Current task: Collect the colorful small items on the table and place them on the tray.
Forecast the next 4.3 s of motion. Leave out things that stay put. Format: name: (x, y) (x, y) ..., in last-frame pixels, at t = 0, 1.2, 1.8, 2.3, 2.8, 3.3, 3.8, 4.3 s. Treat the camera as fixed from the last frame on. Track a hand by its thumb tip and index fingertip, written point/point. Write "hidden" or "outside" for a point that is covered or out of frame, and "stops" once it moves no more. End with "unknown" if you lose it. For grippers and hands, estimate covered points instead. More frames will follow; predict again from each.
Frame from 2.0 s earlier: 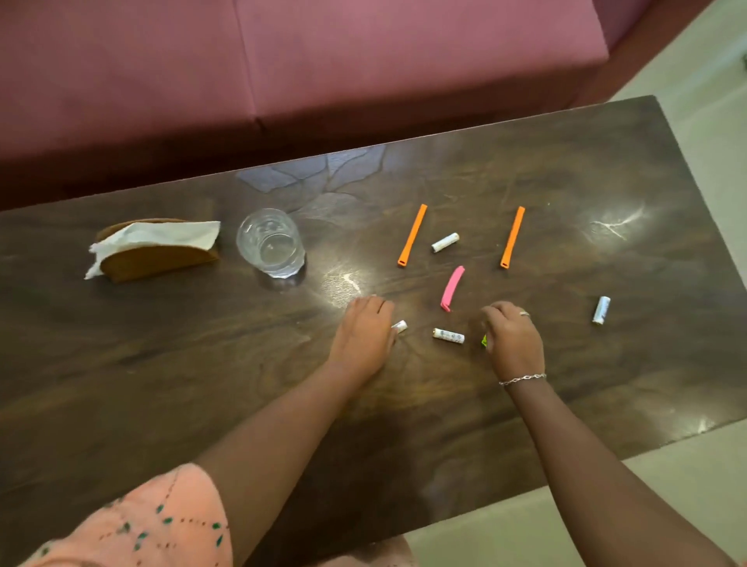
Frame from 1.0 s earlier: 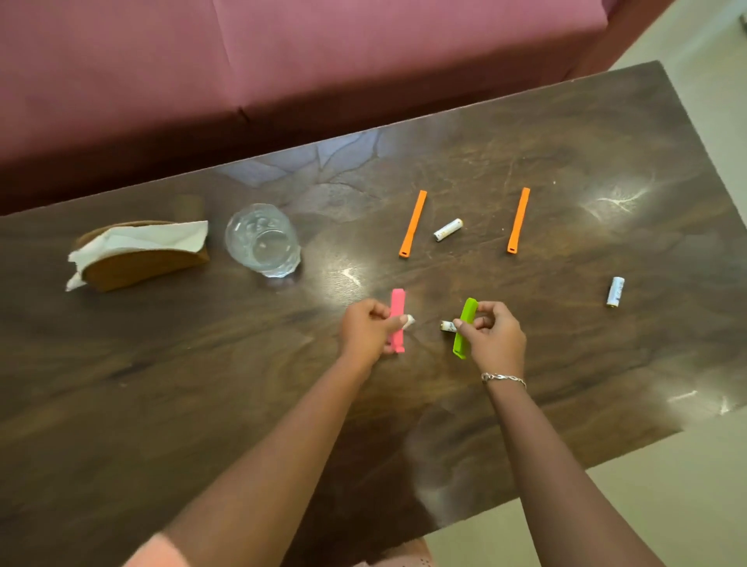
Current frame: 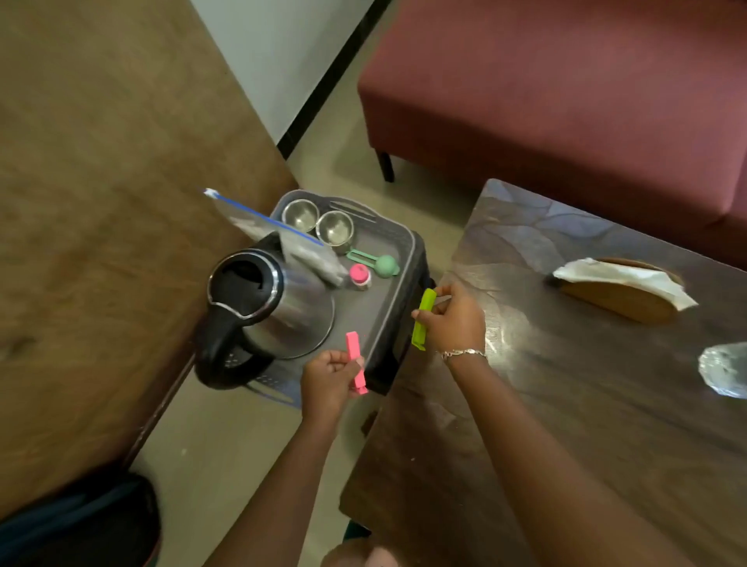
pink bag clip: (356, 361) (340, 347) (367, 315) (361, 299) (362, 286) (371, 288) stops
green bag clip: (424, 318) (378, 296) stops
left hand: (357, 362)/(354, 365) (334, 356)/(339, 344) (362, 319)/(360, 314) (349, 307)/(347, 305) (350, 294)/(350, 293) (350, 296)/(357, 293) (401, 309)/(389, 289) (611, 446)/(597, 393)
right hand: (411, 309)/(428, 294) (371, 297)/(363, 293) (370, 300)/(372, 298) (364, 266)/(361, 247) (349, 262)/(346, 250) (377, 241)/(386, 232) (447, 291)/(453, 263) (644, 453)/(659, 417)

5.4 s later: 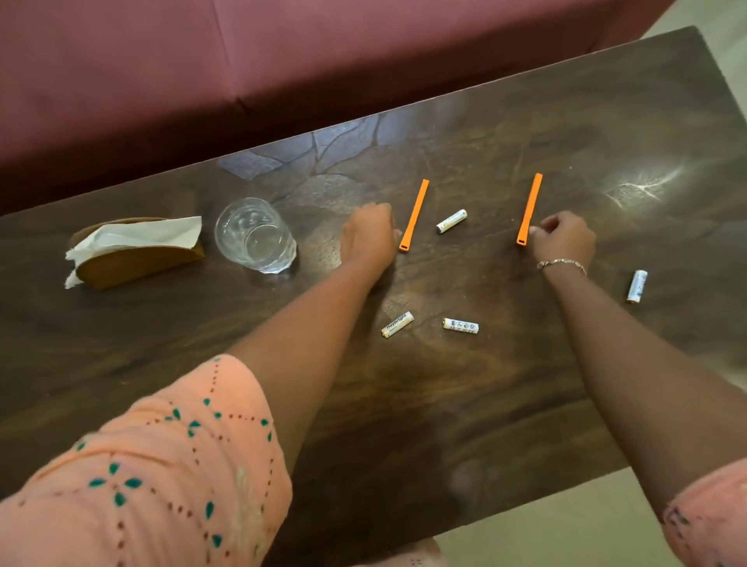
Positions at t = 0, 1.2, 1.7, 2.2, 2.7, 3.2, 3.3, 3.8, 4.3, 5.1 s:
orange bag clip: (414, 215) (281, 323) outside outside outside outside outside outside outside outside
orange bag clip: (530, 209) (490, 247) outside outside outside outside stops
left hand: (395, 227)/(388, 225) (272, 348)/(266, 352) outside outside outside outside outside outside outside outside
right hand: (535, 226)/(544, 226) (486, 287)/(492, 287) (30, 393)/(21, 391) outside outside outside outside outside outside outside

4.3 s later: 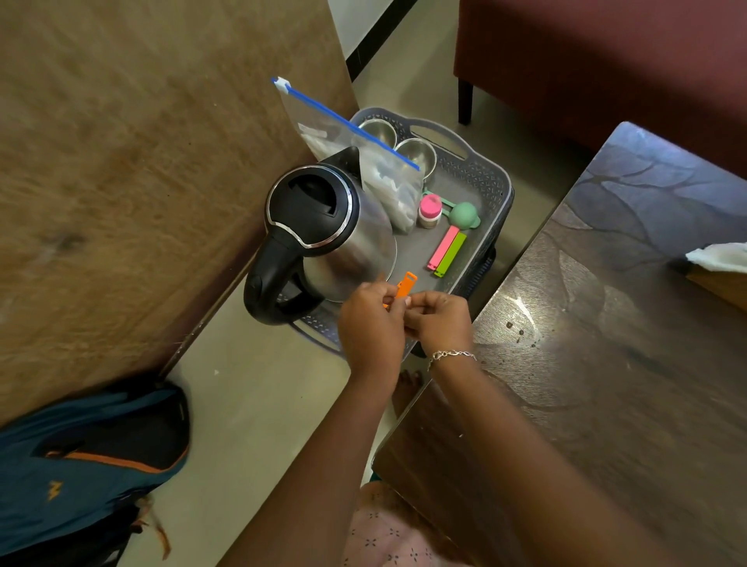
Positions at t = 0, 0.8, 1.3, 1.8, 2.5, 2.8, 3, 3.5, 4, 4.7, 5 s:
orange bag clip: (403, 292) (408, 300) (392, 297) (388, 311) stops
white battery: outside outside outside outside outside outside outside outside (549, 342) (404, 315) (395, 321)
white battery: outside outside outside outside outside outside outside outside (663, 410) (488, 291) hidden
left hand: (401, 291)/(393, 287) (398, 340)/(393, 320) (370, 311)/(367, 306) (500, 327)/(476, 313) outside outside outside outside (526, 348)/(514, 348) (389, 321)/(383, 313) (389, 321)/(380, 322)
right hand: (395, 312)/(397, 309) (464, 320)/(463, 314) (462, 320)/(459, 314) (538, 356)/(556, 320) outside outside outside outside (692, 424)/(677, 406) (488, 294)/(484, 280) (445, 288)/(424, 284)

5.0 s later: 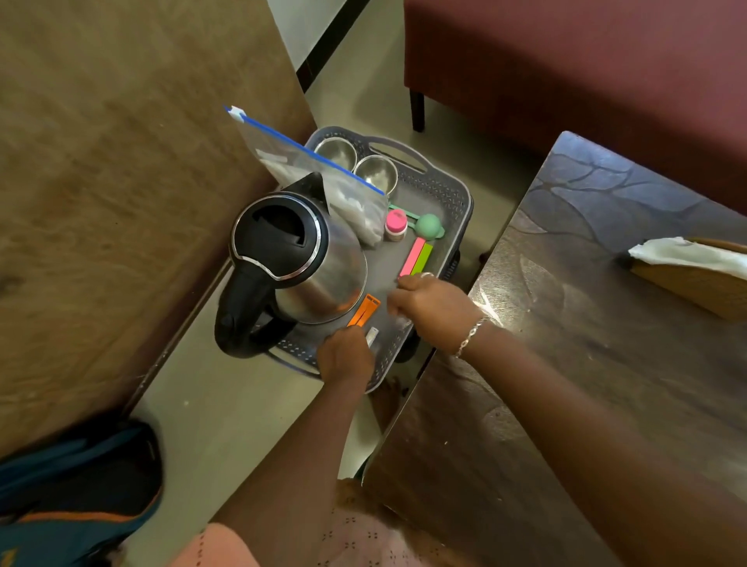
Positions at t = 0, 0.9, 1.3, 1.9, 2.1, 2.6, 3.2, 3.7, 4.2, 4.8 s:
left hand: (365, 337)/(356, 338) (357, 347)/(349, 343) (352, 347)/(350, 347) (335, 341)/(336, 340) (339, 343)/(334, 338) (341, 343)/(336, 337) (333, 333)/(337, 328) (573, 416)/(548, 362) outside outside
right hand: (417, 302)/(397, 299) (381, 305)/(374, 293) (381, 317)/(380, 314) (385, 299)/(380, 291) (393, 292)/(389, 283) (382, 289)/(377, 272) (403, 299)/(386, 271) (581, 402)/(582, 364) outside outside

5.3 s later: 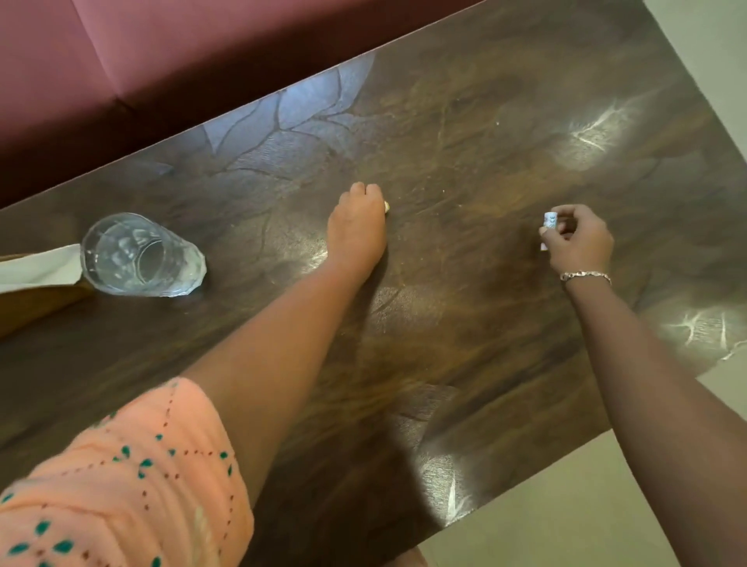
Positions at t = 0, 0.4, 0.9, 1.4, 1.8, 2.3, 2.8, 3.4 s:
white battery: (386, 207) (293, 326) (18, 463) outside outside outside outside outside
white battery: (549, 228) (348, 310) outside outside outside outside outside outside
left hand: (372, 208)/(371, 206) (295, 323)/(291, 323) (46, 450)/(40, 431) outside outside outside outside outside
right hand: (543, 231)/(548, 214) (372, 303)/(367, 281) (123, 396)/(102, 376) outside outside outside outside outside

